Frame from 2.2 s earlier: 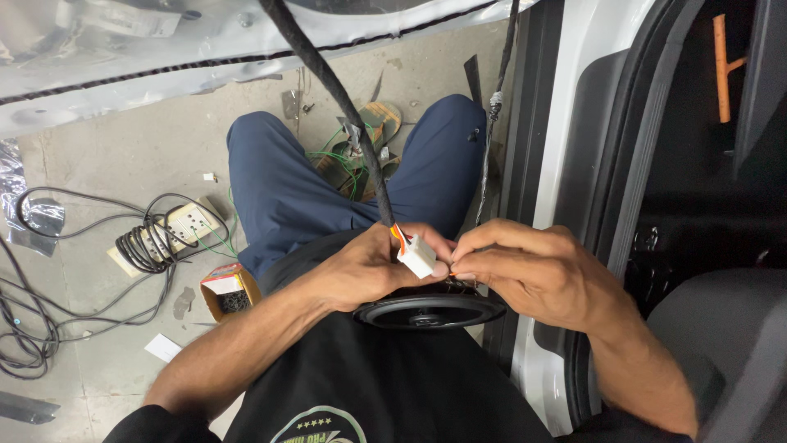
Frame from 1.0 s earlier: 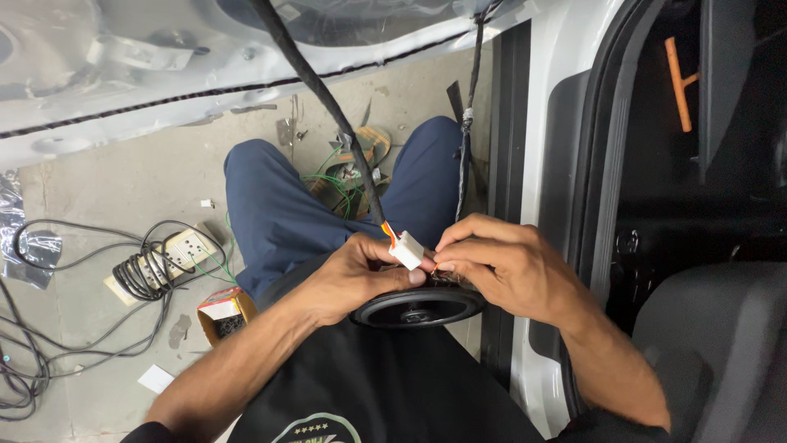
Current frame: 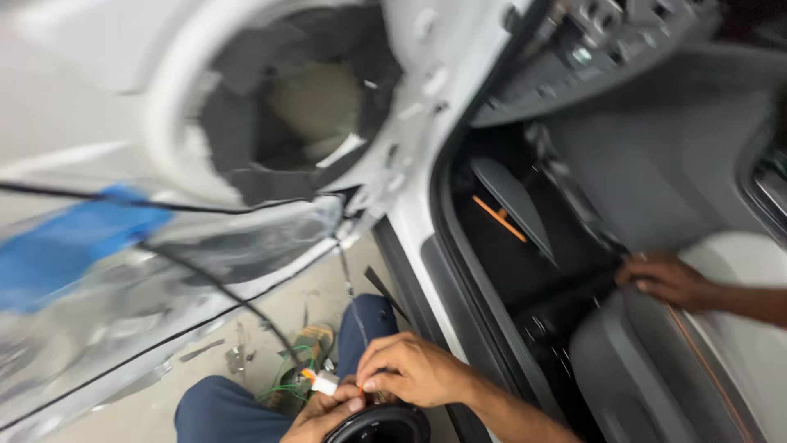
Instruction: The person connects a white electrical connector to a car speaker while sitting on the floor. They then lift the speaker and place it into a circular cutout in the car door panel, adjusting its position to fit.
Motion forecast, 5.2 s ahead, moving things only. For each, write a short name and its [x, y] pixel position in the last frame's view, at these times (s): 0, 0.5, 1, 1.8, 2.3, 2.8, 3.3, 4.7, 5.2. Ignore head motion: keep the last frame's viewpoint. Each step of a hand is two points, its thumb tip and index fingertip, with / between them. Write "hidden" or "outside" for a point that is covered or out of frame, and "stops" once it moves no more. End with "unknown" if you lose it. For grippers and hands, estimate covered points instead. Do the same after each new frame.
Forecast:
black round car speaker: [379, 425] [384, 406] [369, 393] [465, 357] [434, 225] [344, 158] [301, 127] [301, 131] [333, 127]
thin black speaker wire: [357, 314] [349, 308] [344, 298] [344, 298] [350, 234] hidden hidden hidden hidden
left hand: [359, 402]/[370, 401] [360, 399]/[365, 394] [338, 390]/[347, 384] [381, 434]/[343, 340] [412, 271]/[386, 232] [361, 208]/[349, 183] [318, 202]/[315, 187] unknown
right hand: [369, 384]/[364, 383] [363, 392]/[358, 391] [381, 374]/[367, 357] [505, 362]/[470, 337] [420, 282]/[515, 168] [267, 232]/[418, 98] [222, 197]/[337, 80] [281, 181]/[306, 132] [312, 146]/[344, 128]

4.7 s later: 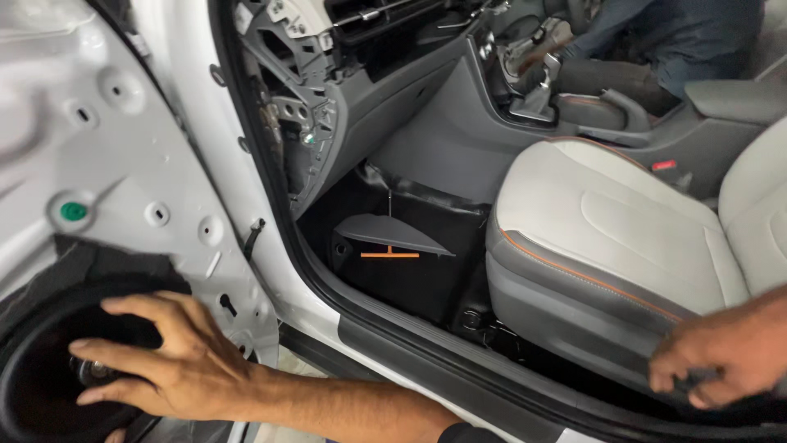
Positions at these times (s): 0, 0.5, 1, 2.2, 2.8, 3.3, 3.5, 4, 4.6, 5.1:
black round car speaker: [86, 357] [122, 328] [121, 336] [147, 310] [110, 336] [112, 357] [187, 318] [251, 289] [164, 326] [41, 378]
right hand: [94, 409]/[90, 356] [108, 358]/[136, 319] [113, 368]/[133, 328] [130, 360]/[145, 321] [102, 375]/[126, 334] [109, 391]/[125, 356] [188, 338]/[197, 305] [259, 289]/[229, 276] [145, 338]/[160, 306] [21, 381]/[34, 360]

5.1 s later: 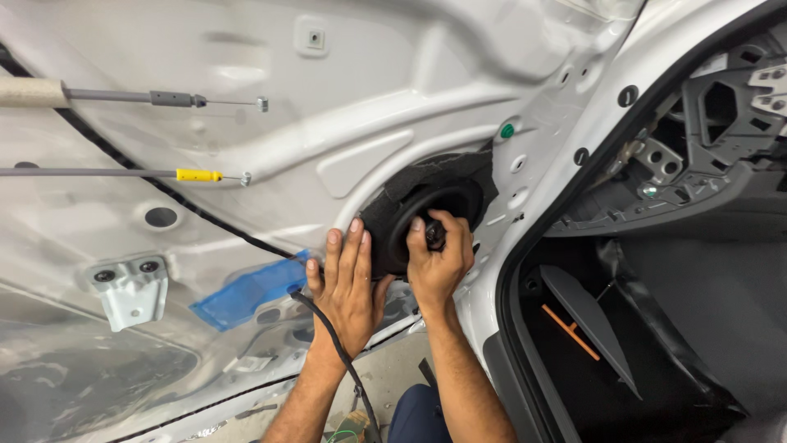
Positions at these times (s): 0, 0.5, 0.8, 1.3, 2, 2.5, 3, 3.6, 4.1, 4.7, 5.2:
black round car speaker: [428, 226] [424, 219] [427, 222] [429, 224] [433, 232] [506, 272] [541, 289] [528, 287] [526, 293] [515, 267] [434, 233]
left hand: [388, 275]/[362, 233] [385, 267]/[365, 234] [384, 266]/[367, 234] [386, 268]/[367, 235] [404, 284]/[364, 240] [394, 287]/[382, 243] [397, 274]/[393, 255] [410, 266]/[406, 254] [412, 258]/[410, 260] [393, 323]/[379, 324] [387, 287]/[362, 257]
right hand: [420, 220]/[433, 213] [407, 215]/[420, 206] [416, 235]/[427, 209] [421, 247]/[427, 211] [416, 252]/[431, 224] [527, 272]/[521, 245] [529, 292]/[515, 273] [527, 292]/[510, 271] [519, 302]/[506, 285] [511, 276]/[509, 255] [417, 237]/[437, 225]

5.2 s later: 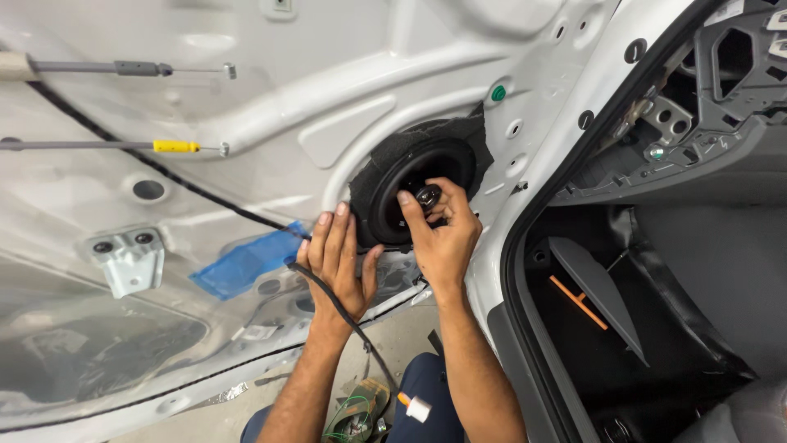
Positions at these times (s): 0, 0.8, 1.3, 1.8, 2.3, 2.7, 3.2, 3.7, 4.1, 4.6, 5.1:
black round car speaker: [422, 191] [419, 187] [419, 185] [416, 185] [415, 179] [418, 180] [414, 185] [410, 184] [415, 189] [410, 187] [405, 186]
left hand: [377, 246]/[350, 216] [382, 237]/[360, 212] [383, 238]/[362, 210] [388, 240]/[357, 211] [388, 235]/[357, 207] [390, 240]/[317, 219] [382, 240]/[363, 217] [377, 240]/[359, 215] [378, 240]/[366, 213] [379, 238]/[364, 211] [388, 237]/[355, 204]
right hand: [404, 195]/[424, 183] [409, 195]/[424, 172] [412, 196]/[424, 174] [407, 194]/[423, 175] [402, 197]/[423, 182] [410, 202]/[444, 170] [402, 199]/[426, 169] [397, 203]/[438, 170] [437, 212]/[456, 185] [439, 213]/[456, 189] [428, 219]/[454, 190]

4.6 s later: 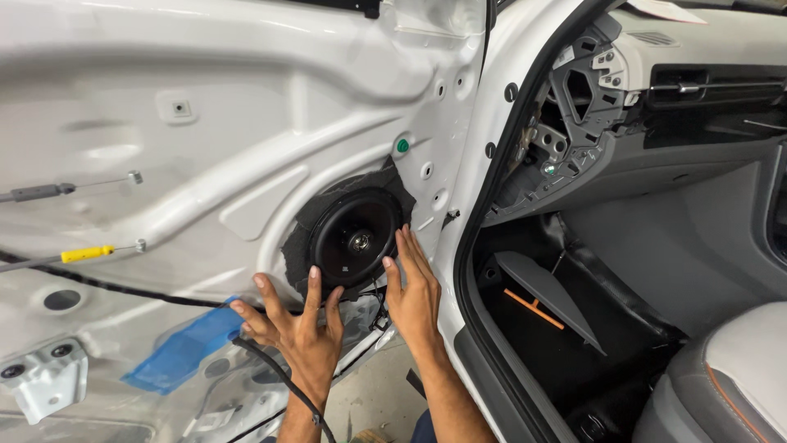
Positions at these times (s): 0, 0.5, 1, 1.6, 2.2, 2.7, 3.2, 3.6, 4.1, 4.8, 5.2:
black round car speaker: [357, 239] [351, 239] [355, 245] [488, 295] [474, 295] [465, 300] [447, 306] [451, 309] stops
thin black speaker wire: hidden hidden hidden [386, 345] [386, 345] [386, 345] [386, 345] [396, 357] [400, 348] [404, 355] [417, 368]
left hand: [341, 294]/[318, 272] [349, 290]/[307, 269] [356, 297]/[296, 292] [360, 296]/[303, 279] [358, 301]/[301, 283] [360, 304]/[314, 280] [377, 326]/[373, 320] [403, 329]/[407, 331] [407, 349]/[406, 338] [414, 352]/[396, 334] [426, 372]/[423, 354]
right hand: [388, 257]/[399, 230] [378, 265]/[396, 232] [341, 262]/[353, 229] [472, 306]/[479, 286] [469, 306]/[459, 291] [468, 306]/[454, 289] [455, 308]/[443, 294] [457, 312]/[446, 302] [465, 314]/[449, 305] stops

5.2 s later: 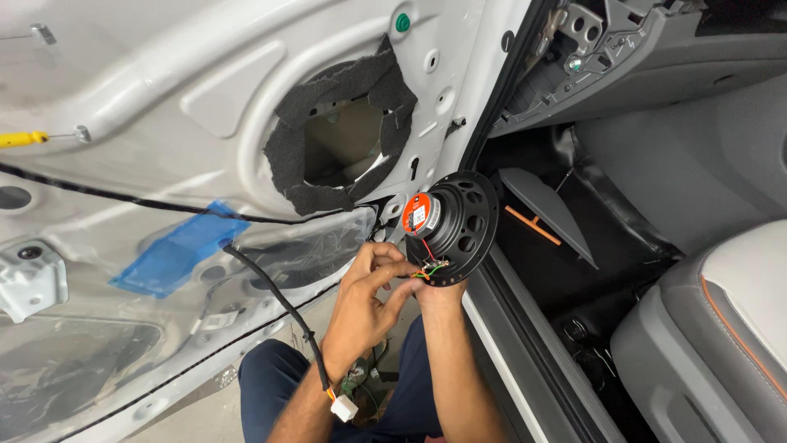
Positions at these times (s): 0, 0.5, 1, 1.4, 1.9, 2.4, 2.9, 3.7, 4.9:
black round car speaker: [450, 228] [449, 224] [451, 226] [447, 228] [416, 218] [420, 223] [429, 202] [330, 166] [306, 200]
thin black speaker wire: [406, 276] [394, 273] [398, 270] [388, 274] [378, 268] [370, 264] [362, 260] stops
left hand: [415, 283]/[413, 265] [408, 288]/[402, 266] [402, 279]/[403, 262] [396, 278]/[397, 271] [384, 268]/[388, 265] [283, 259]/[262, 242] [291, 222]/[276, 199] [312, 239]/[271, 202] [323, 219]/[299, 189]
right hand: [459, 232]/[443, 224] [461, 225]/[449, 214] [464, 226]/[453, 213] [461, 226]/[450, 213] [385, 210]/[364, 191] [450, 223]/[429, 198] [443, 206]/[433, 187] [312, 177]/[325, 157] unknown

